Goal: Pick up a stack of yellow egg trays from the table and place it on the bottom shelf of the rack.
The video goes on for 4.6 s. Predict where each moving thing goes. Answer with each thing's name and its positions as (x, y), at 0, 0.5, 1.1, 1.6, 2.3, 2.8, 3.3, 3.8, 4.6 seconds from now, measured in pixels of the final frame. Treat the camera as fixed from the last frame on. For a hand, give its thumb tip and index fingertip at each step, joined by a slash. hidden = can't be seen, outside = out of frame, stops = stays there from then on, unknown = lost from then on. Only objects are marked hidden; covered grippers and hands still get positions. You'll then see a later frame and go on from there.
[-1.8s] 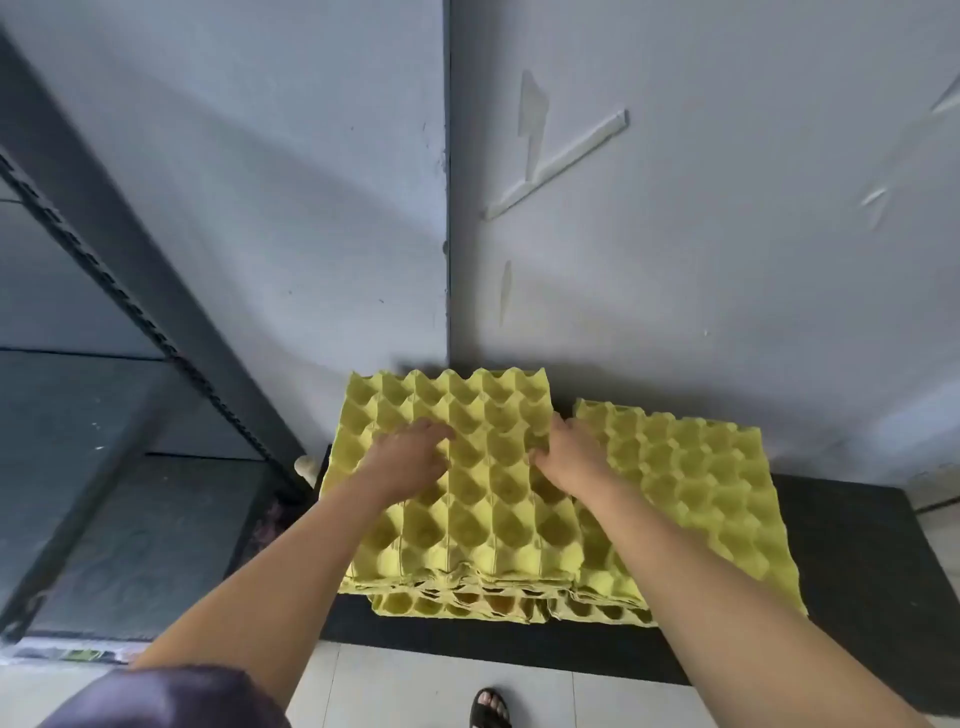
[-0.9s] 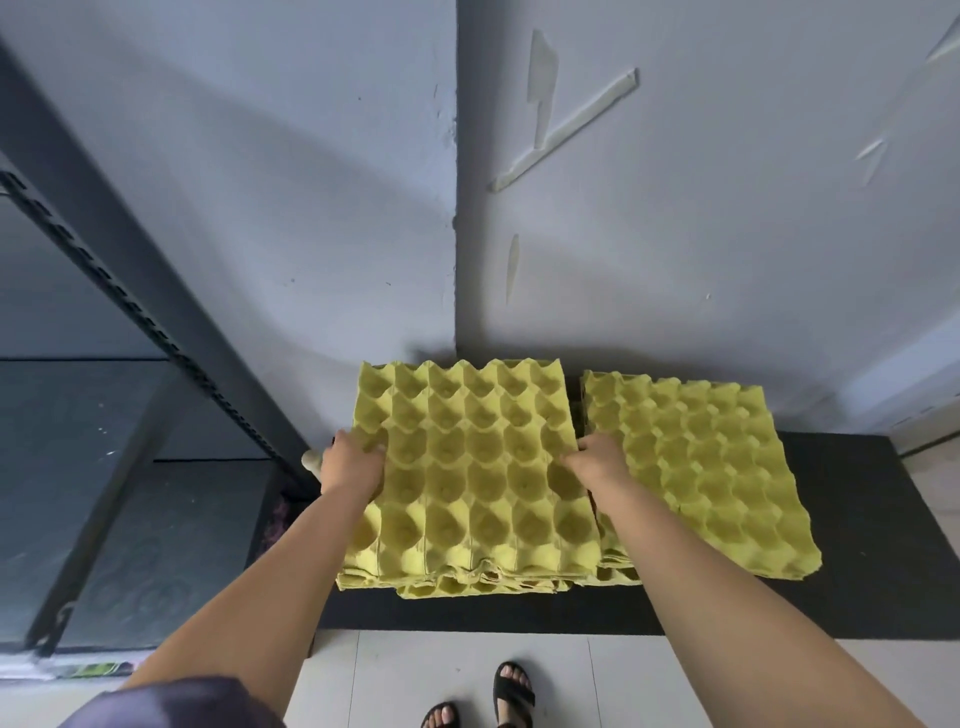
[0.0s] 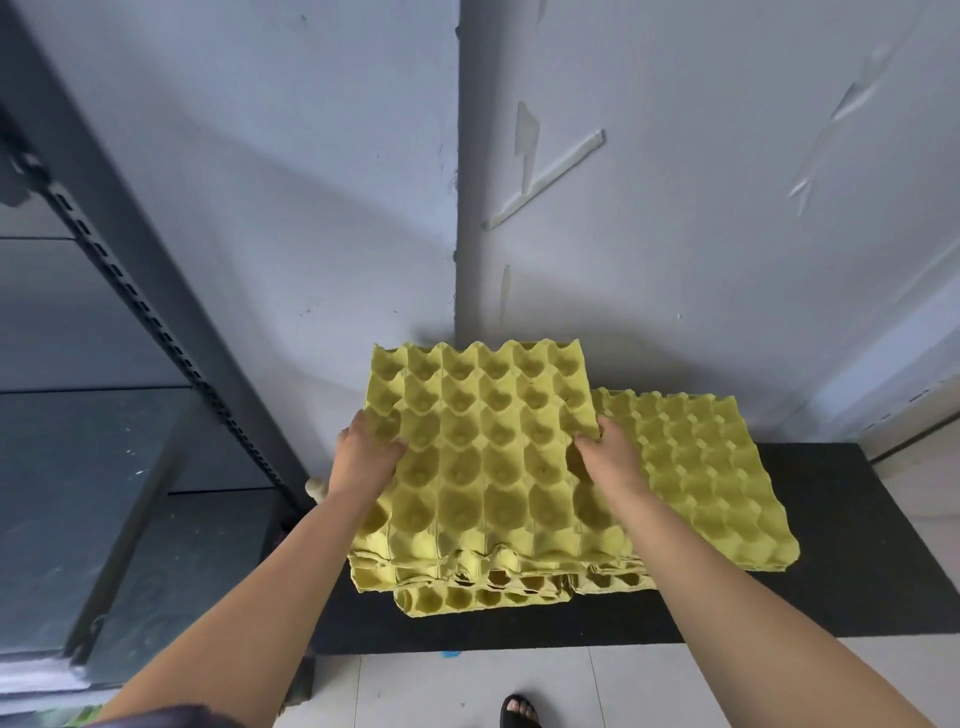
stack of yellow egg trays: (482, 447) (403, 485) outside outside outside outside outside outside outside
left hand: (402, 437)/(382, 420) (272, 509)/(259, 479) outside outside outside outside outside outside outside
right hand: (579, 429)/(597, 410) (494, 467)/(537, 419) outside outside outside outside outside outside (105, 689)/(158, 634)

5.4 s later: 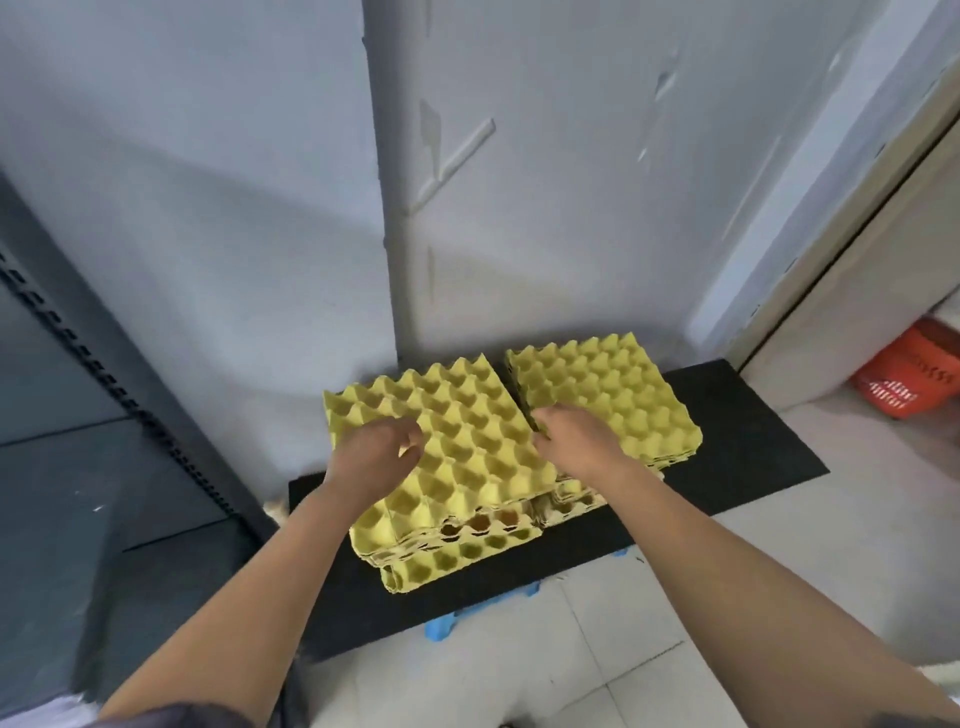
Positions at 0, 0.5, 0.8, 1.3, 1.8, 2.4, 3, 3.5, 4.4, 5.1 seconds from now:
stack of yellow egg trays: (438, 447) (434, 451) (432, 451) (433, 410) (367, 443) (7, 631) outside outside outside outside
left hand: (419, 439)/(422, 432) (385, 468)/(359, 440) (374, 466)/(340, 451) (382, 430)/(336, 411) (308, 524)/(236, 479) outside outside outside outside (334, 524)/(344, 490)
right hand: (530, 431)/(533, 412) (514, 430)/(526, 423) (529, 436)/(524, 434) (517, 392)/(534, 382) (465, 454)/(505, 380) (60, 679)/(130, 514) outside outside/(7, 521) outside (477, 508)/(493, 473)

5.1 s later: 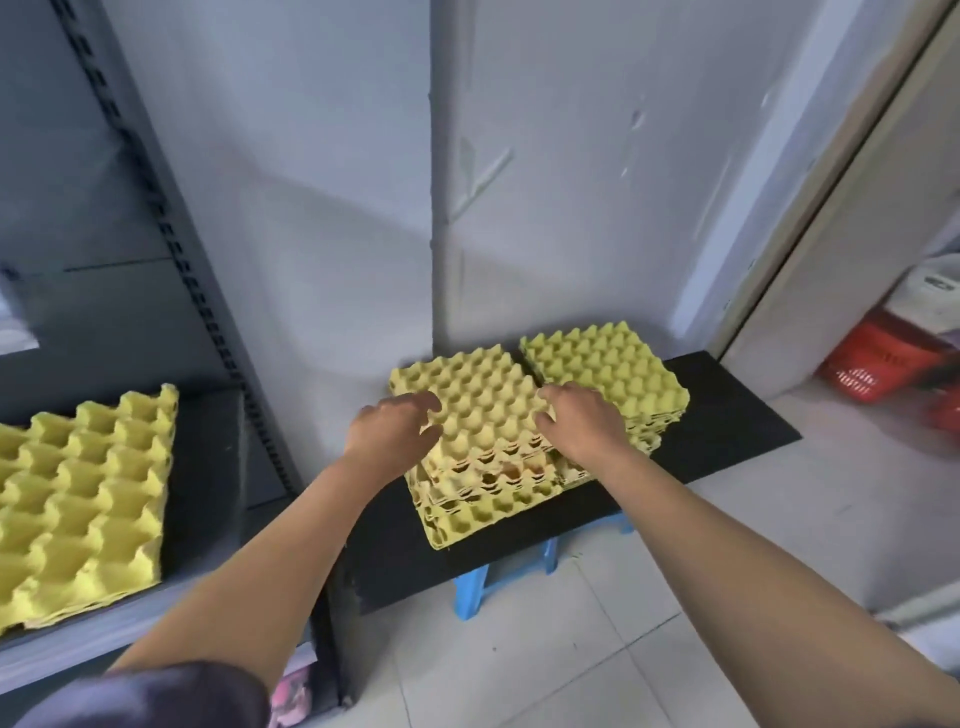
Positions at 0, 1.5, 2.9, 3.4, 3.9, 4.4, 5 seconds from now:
stack of pale yellow egg trays: (473, 402) (482, 399) (488, 357) (471, 394) (133, 551) outside outside
left hand: (437, 418)/(438, 400) (449, 425)/(412, 421) (434, 407)/(409, 392) (401, 471)/(359, 442) (40, 718)/outside outside outside
right hand: (534, 407)/(540, 389) (529, 400)/(537, 391) (557, 358)/(553, 339) (547, 383)/(534, 357) (307, 467)/(290, 435) outside outside

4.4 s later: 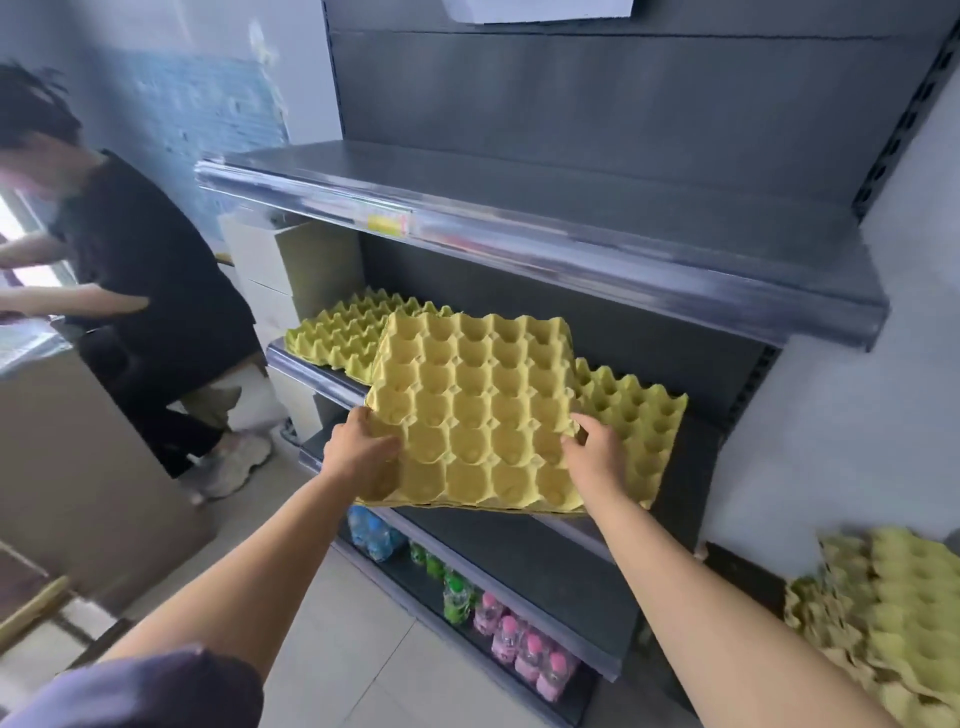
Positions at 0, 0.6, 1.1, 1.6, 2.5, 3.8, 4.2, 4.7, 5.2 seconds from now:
stack of pale yellow egg trays: (471, 408) (404, 338) (374, 317) (377, 325) (369, 324) stops
stack of yellow egg trays: (918, 608) (918, 608) (918, 608) (918, 608) (918, 608) (918, 608) (918, 608) outside outside
left hand: (403, 442)/(374, 415) (339, 350)/(325, 334) (308, 310)/(311, 301) (322, 317)/(327, 315) (401, 345)/(410, 342) (930, 594)/(940, 591) (936, 644)/(911, 599) (919, 613)/(895, 581) (954, 549)/(930, 517)
right hand: (567, 434)/(568, 411) (462, 348)/(468, 336) (390, 335)/(420, 317) (386, 348)/(412, 328) (466, 374)/(479, 362) outside outside outside outside

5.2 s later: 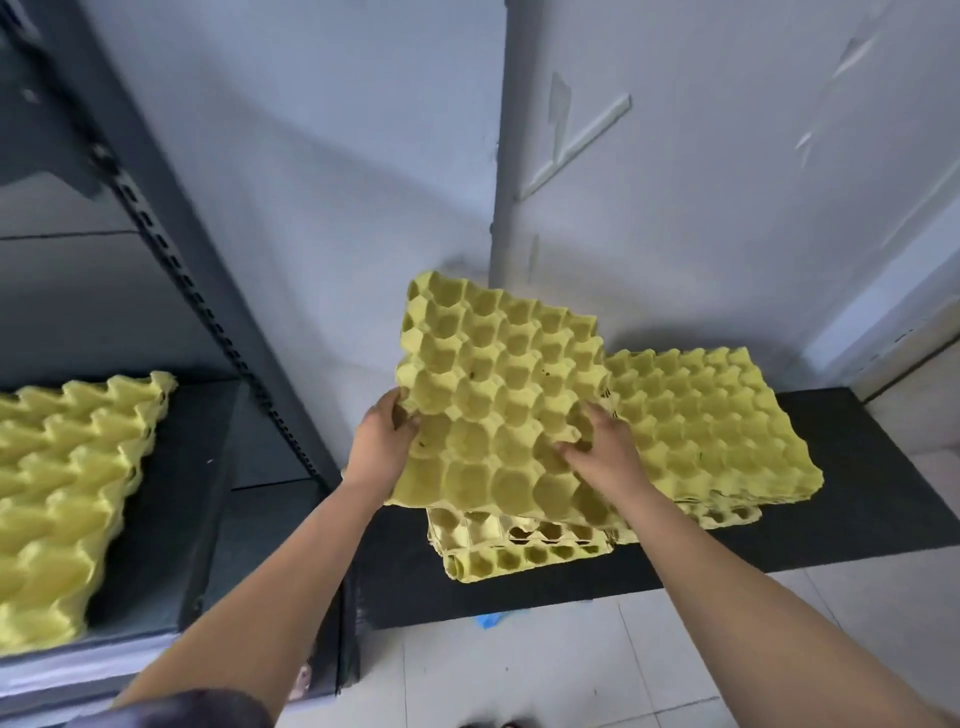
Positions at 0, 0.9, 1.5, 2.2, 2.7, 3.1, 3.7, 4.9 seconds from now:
stack of yellow egg trays: (495, 398) (271, 432) (50, 494) (52, 461) (105, 456) (110, 452) (77, 413) (77, 413)
left hand: (416, 416)/(403, 388) (108, 595)/(59, 557) outside outside outside outside (10, 525)/(47, 499) (509, 417)/(507, 406)
right hand: (552, 445)/(581, 401) (359, 458)/(381, 419) (46, 554)/(117, 511) outside/(23, 497) outside/(42, 511) outside (179, 551)/(215, 539) (601, 430)/(595, 417)

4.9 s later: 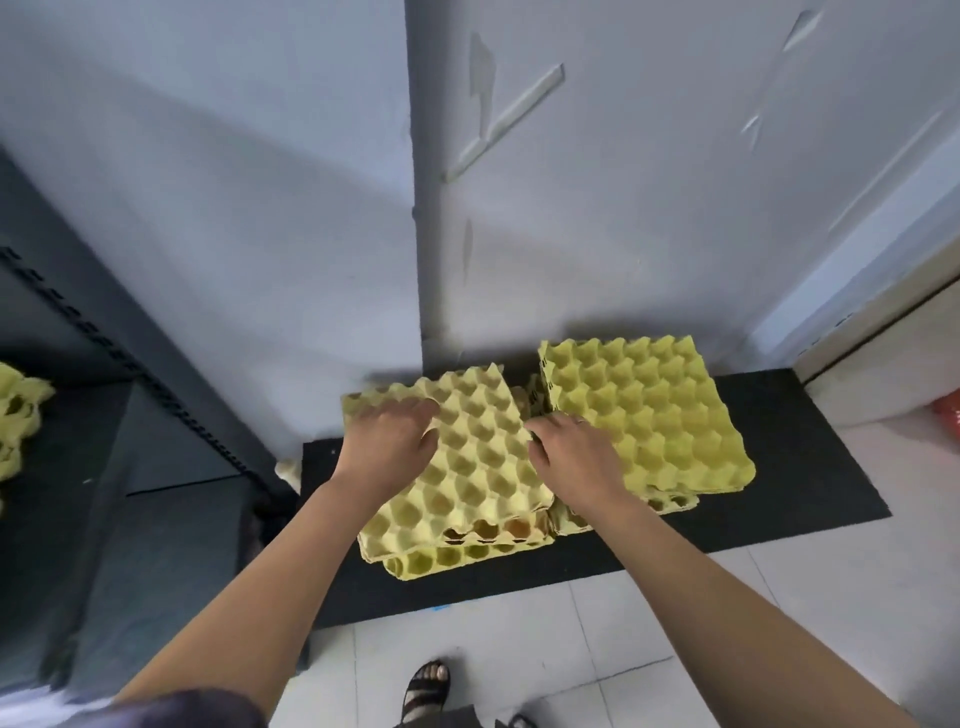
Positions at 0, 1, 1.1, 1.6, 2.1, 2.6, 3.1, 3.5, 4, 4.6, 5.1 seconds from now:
stack of pale yellow egg trays: (447, 458) (440, 454) (441, 451) (451, 380) (410, 383) outside hidden hidden hidden outside outside
left hand: (430, 426)/(431, 412) (380, 505)/(367, 507) (379, 498)/(360, 498) (355, 427)/(336, 432) (260, 510)/(205, 497) outside unknown
right hand: (529, 436)/(525, 421) (513, 471)/(538, 446) (514, 468)/(534, 445) (553, 402)/(569, 394) (595, 411)/(621, 326) outside/(267, 630) outside unknown

